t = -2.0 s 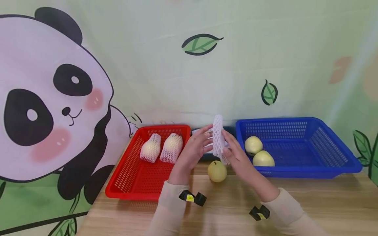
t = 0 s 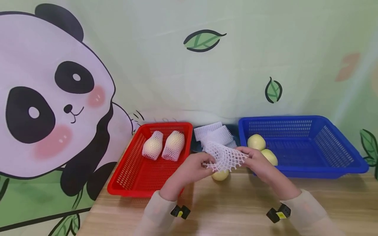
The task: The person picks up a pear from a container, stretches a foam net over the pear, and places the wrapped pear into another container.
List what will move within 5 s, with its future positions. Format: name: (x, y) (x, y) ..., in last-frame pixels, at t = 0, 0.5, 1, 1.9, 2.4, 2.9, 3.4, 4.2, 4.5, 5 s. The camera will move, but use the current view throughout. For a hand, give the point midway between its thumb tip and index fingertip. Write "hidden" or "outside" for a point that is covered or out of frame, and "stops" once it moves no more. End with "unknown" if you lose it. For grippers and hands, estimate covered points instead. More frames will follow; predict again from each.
white foam net: (223, 155) (221, 169) (221, 168) (218, 164) (218, 168) (220, 168) (221, 166) (216, 161) (209, 153) (185, 149)
yellow pear: (220, 171) (220, 171) (220, 171) (219, 166) (218, 167) (220, 167) (221, 167) (215, 160) (207, 152) (183, 145)
left hand: (210, 163) (205, 171) (211, 173) (212, 172) (208, 168) (214, 166) (216, 164) (209, 154) (204, 148) (182, 143)
right hand: (227, 152) (229, 168) (224, 166) (223, 166) (222, 165) (222, 166) (223, 166) (229, 169) (225, 171) (207, 171)

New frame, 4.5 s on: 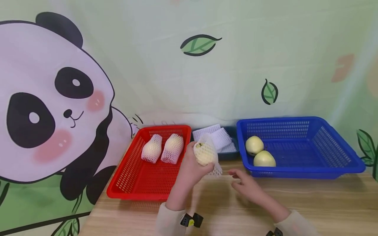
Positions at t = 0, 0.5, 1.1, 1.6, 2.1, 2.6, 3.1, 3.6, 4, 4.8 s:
white foam net: (207, 155) (184, 151) (154, 153) (154, 168) (161, 177) (167, 177) (166, 178) stops
yellow pear: (205, 154) (181, 147) (154, 148) (155, 164) (163, 173) (168, 174) (166, 175) stops
left hand: (202, 150) (180, 145) (158, 147) (158, 157) (166, 168) (170, 169) (168, 167) (166, 163) (175, 145) (206, 172)
right hand: (224, 173) (205, 173) (172, 188) (171, 192) (171, 192) (172, 192) (180, 187) (224, 149) (244, 121) (248, 138)

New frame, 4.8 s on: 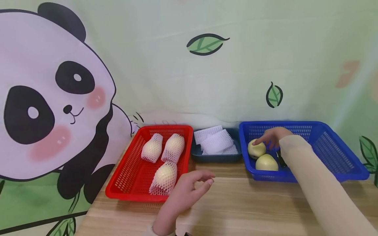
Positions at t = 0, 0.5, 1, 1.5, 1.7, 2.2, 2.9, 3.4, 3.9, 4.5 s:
yellow pear: (256, 148) (257, 149) (256, 149) (258, 142) (259, 139) (257, 134) (227, 163) (222, 171) stops
left hand: (210, 174) (220, 186) (220, 186) (218, 181) (216, 180) (213, 175) (204, 168) (204, 169) (204, 171) (198, 156)
right hand: (251, 140) (249, 144) (248, 146) (249, 140) (251, 135) (251, 130) (223, 158) (218, 168) stops

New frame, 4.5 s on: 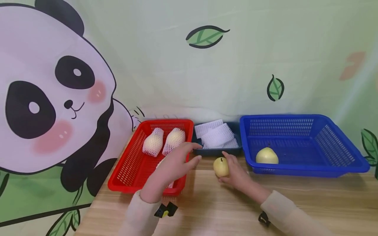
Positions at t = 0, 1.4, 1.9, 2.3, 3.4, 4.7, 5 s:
white foam net: (217, 136) (217, 136) (218, 135) (215, 123) (224, 142) (225, 160) (225, 175)
left hand: (199, 151) (206, 132) (207, 132) (206, 124) (216, 145) (214, 164) (211, 177)
right hand: (217, 162) (228, 180) (233, 177) (231, 158) (220, 148) (229, 154) (228, 175)

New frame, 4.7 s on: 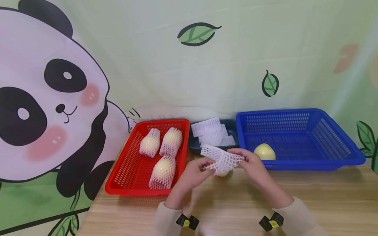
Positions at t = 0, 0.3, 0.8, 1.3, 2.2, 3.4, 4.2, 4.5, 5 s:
yellow pear: (221, 167) (221, 167) (221, 167) (221, 167) (221, 163) (221, 163) (223, 163) (222, 162) (214, 146)
white foam net: (222, 159) (222, 174) (220, 163) (220, 161) (221, 164) (224, 165) (224, 165) (223, 164) (215, 147)
left hand: (212, 163) (209, 176) (208, 169) (210, 166) (210, 169) (217, 152) (218, 158) (217, 156) (208, 140)
right hand: (226, 153) (226, 174) (228, 167) (226, 163) (226, 168) (233, 178) (241, 171) (241, 171) (234, 166)

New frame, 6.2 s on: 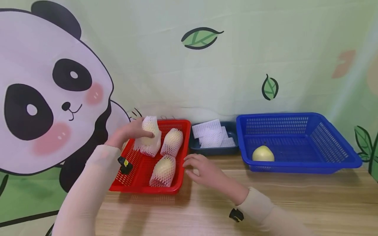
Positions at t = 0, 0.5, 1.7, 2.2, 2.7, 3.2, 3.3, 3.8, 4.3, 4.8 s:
yellow pear: (148, 134) (143, 146) hidden hidden (143, 170) stops
white foam net: (148, 135) (143, 147) hidden hidden (143, 172) stops
left hand: (154, 128) (151, 139) unknown
right hand: (184, 166) (171, 182) (172, 185) (172, 186) (172, 185) (173, 184) (175, 183) (210, 164) (238, 151) (251, 131)

